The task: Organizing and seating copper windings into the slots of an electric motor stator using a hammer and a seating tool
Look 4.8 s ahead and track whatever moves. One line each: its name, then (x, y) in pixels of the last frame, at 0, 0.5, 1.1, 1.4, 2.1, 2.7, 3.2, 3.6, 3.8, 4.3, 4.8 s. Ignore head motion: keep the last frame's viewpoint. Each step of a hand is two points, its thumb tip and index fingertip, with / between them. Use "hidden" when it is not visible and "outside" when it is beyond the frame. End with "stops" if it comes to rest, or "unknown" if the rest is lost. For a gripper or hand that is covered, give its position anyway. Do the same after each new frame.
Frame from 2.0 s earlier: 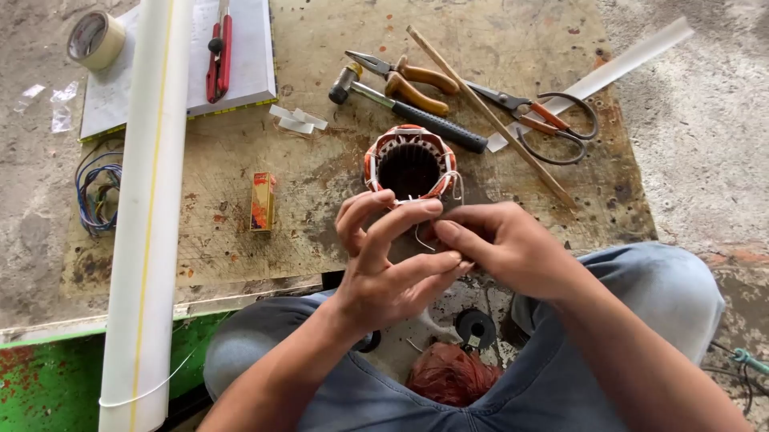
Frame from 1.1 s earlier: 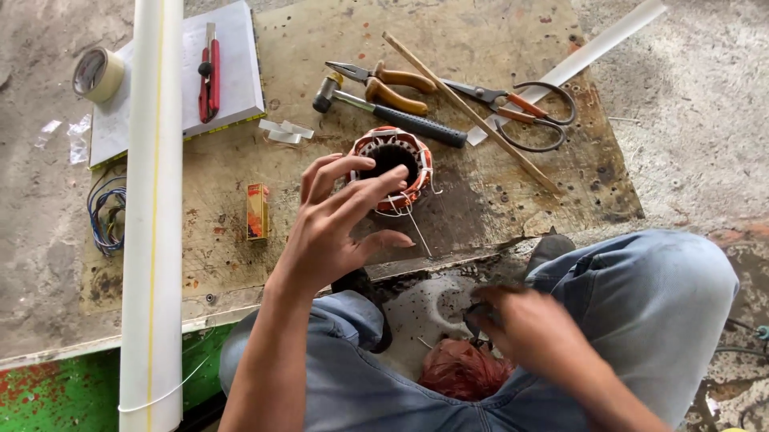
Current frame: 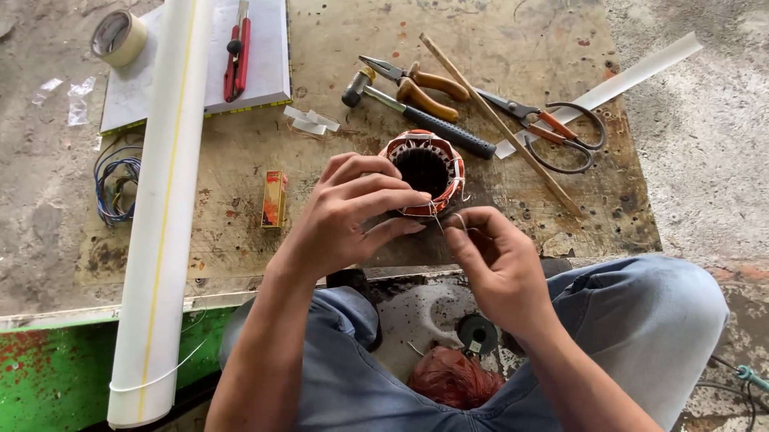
motor stator with copper windings: (422, 173) (421, 186) (424, 188) (423, 189) (424, 190) (426, 187) (418, 183) (418, 192) (419, 186) stops
white lacing string: (442, 224) (450, 219) (473, 229) (494, 221) (486, 212) (488, 245) (524, 239) (456, 245) (452, 239) (455, 237) (452, 229)
left hand: (420, 226)/(425, 197) (456, 233)/(480, 182) (465, 217)/(482, 185) (461, 219)/(479, 185) (458, 219)/(479, 185) (461, 226)/(477, 181) (439, 223)/(434, 212) (437, 233)/(433, 215) (435, 232)/(424, 210) (437, 232)/(428, 216) (435, 223)/(432, 216)
right hand: (449, 237)/(447, 233) (458, 219)/(447, 233) (482, 233)/(479, 254) (562, 219)/(530, 239) (586, 168)/(579, 215) (569, 273)/(542, 291) (620, 321)/(598, 315) (461, 285)/(472, 239) (465, 260)/(445, 265) (480, 233)/(463, 232) (466, 225)/(484, 278)

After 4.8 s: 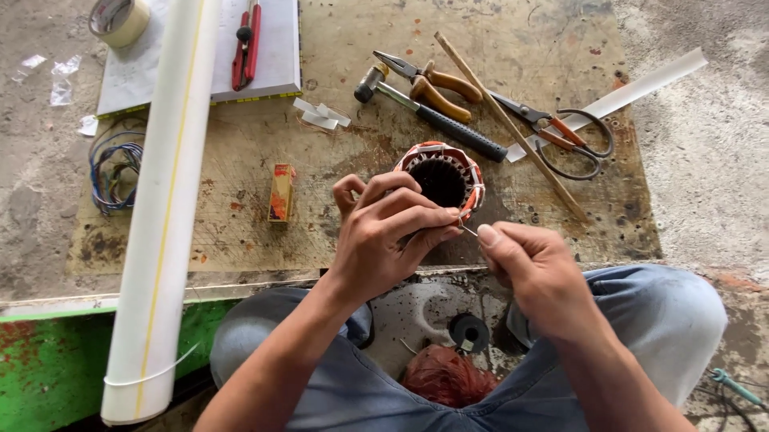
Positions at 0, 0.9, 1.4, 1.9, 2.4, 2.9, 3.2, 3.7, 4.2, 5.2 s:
motor stator with copper windings: (440, 184) (449, 187) (448, 189) (426, 184) (424, 185) (432, 182) (432, 176) (432, 176) (429, 175) (429, 182)
white lacing string: (471, 233) (481, 247) (493, 248) (548, 286) (554, 266) (539, 267) (511, 360) (439, 235) (495, 254) (466, 243)
thin copper wire needle: hidden hidden hidden (644, 373) (616, 359) (574, 337) (537, 318) (506, 265) (499, 234) (437, 183)
left hand: (457, 226)/(455, 219) (486, 226)/(434, 116) (493, 231)/(458, 172) (439, 232)/(425, 214) (428, 234)/(413, 209) (436, 240)/(457, 205) (508, 331)/(523, 263) (480, 251)/(499, 239) (434, 221)/(445, 174) (431, 164)/(425, 151)
right hand: (484, 229)/(499, 282) (481, 248)/(496, 290) (522, 254)/(501, 256) (676, 349)/(659, 339) (746, 326)/(729, 316) (700, 380)/(683, 346) (587, 392)/(563, 383) (518, 270)/(524, 256) (512, 228)/(520, 219) (452, 216)/(463, 170)

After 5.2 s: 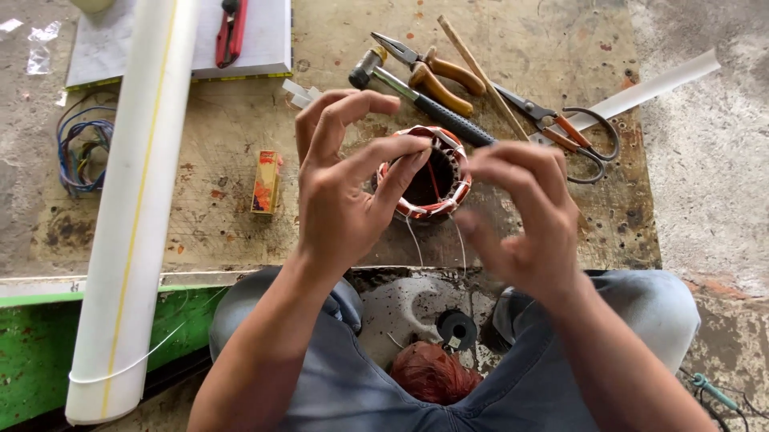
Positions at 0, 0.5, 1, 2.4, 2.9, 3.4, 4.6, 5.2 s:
white lacing string: (461, 246) (440, 245) (438, 242) (422, 240) (443, 245) (429, 267) (466, 280) (458, 272)
thin copper wire needle: (433, 178) (402, 181) hidden hidden (535, 131) hidden hidden hidden
left hand: (427, 157)/(422, 142) (402, 170)/(402, 155) (402, 235)/(369, 99) (417, 233)/(399, 102) (422, 243)/(386, 111) (406, 238)/(387, 123) (447, 231)/(454, 188) (450, 233)/(458, 186)
right hand: (448, 215)/(462, 164) (436, 189)/(438, 169) (439, 172)/(414, 163) (404, 208)/(402, 189) (499, 172)/(489, 177) (456, 243)/(454, 226) outside (439, 406)/(443, 412)

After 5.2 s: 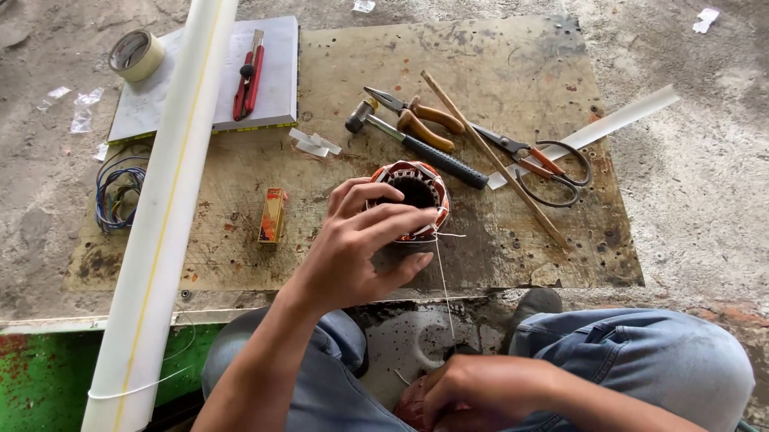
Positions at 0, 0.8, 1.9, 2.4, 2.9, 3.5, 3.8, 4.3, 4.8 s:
white lacing string: (446, 294) (456, 228) (484, 317) (475, 292) (528, 329) (466, 218) (446, 223) (431, 228) (421, 235)
left hand: (429, 254)/(432, 213) (418, 247)/(432, 223) (429, 233)/(437, 219) (438, 234)/(432, 226) (435, 242)/(439, 218) (423, 257)/(417, 199) (430, 262)/(416, 199) (426, 249)/(409, 212) (441, 260)/(423, 235)
right hand: (430, 424)/(435, 431) (474, 237)/(483, 223) (458, 280)/(455, 289) (511, 351)/(513, 365) (628, 422)/(605, 400) (522, 181)/(535, 188) (462, 185)/(476, 191) (428, 202)/(436, 193) (422, 218)/(418, 198)

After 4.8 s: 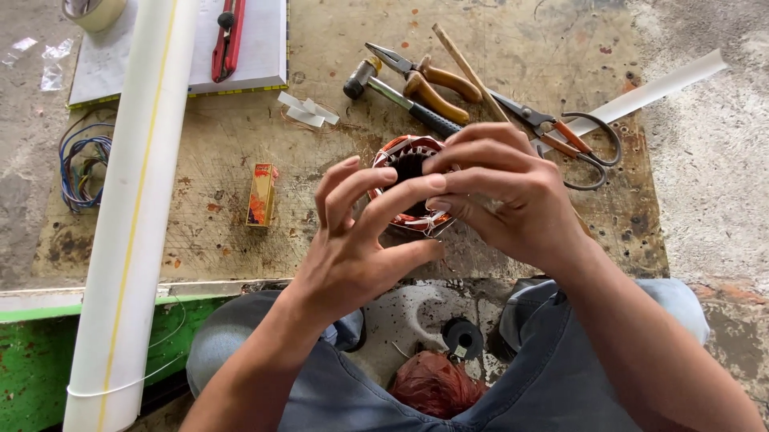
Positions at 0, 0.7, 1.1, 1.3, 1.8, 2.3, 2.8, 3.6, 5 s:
motor stator with copper windings: (417, 186) (422, 182) (421, 183) (419, 183) (418, 184) (417, 185) (432, 178) (444, 191) (432, 196)
white lacing string: (431, 226) (462, 297) (466, 291) (491, 272) (449, 247) (425, 244) (465, 235) (466, 251) (522, 315)
left hand: (452, 252)/(434, 226) (483, 356)/(488, 263) (436, 281)/(445, 220) (425, 251)/(442, 221) (425, 242)/(437, 220) (413, 238)/(449, 196) (453, 235)/(479, 190) (495, 205)/(499, 180) (467, 283)/(467, 283)
right hand: (433, 206)/(429, 183) (494, 349)/(485, 353) (505, 374)/(488, 369) (529, 348)/(482, 323) (535, 277)/(488, 288) (449, 236)/(446, 244) (476, 247)/(483, 293) (478, 257)/(491, 311) (587, 383)/(556, 394)

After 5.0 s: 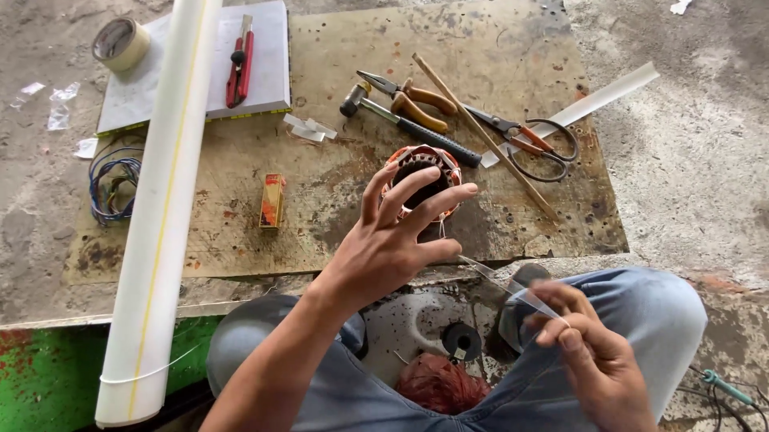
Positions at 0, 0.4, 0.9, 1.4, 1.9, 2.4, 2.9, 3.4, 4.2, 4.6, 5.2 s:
white lacing string: (505, 286) (519, 278) (483, 265) (504, 262) (459, 219) (463, 223) (456, 236) (427, 245) (461, 225) (485, 236) (464, 238)
thin copper wire needle: hidden hidden hidden (484, 240) (477, 229) (478, 222) (452, 206) (426, 190) (435, 186) (461, 184) hidden
left hand: (456, 257)/(454, 255) (427, 217)/(431, 185) (472, 269)/(472, 222) (480, 238)/(480, 220) (450, 226)/(444, 199) (432, 191)/(419, 208) (435, 188)/(430, 206) (431, 172)/(419, 167) (468, 263)/(467, 249) (498, 275)/(489, 271) (453, 261)/(442, 260)
right hand: (561, 335)/(538, 350) (610, 348)/(585, 332) (549, 269)/(532, 254) (512, 249)/(511, 242) (506, 227)/(519, 205) (487, 221)/(498, 201) (473, 228)/(478, 226) (458, 236)/(457, 212) (429, 177)/(427, 164) (461, 151)/(452, 145) (502, 255)/(488, 253)

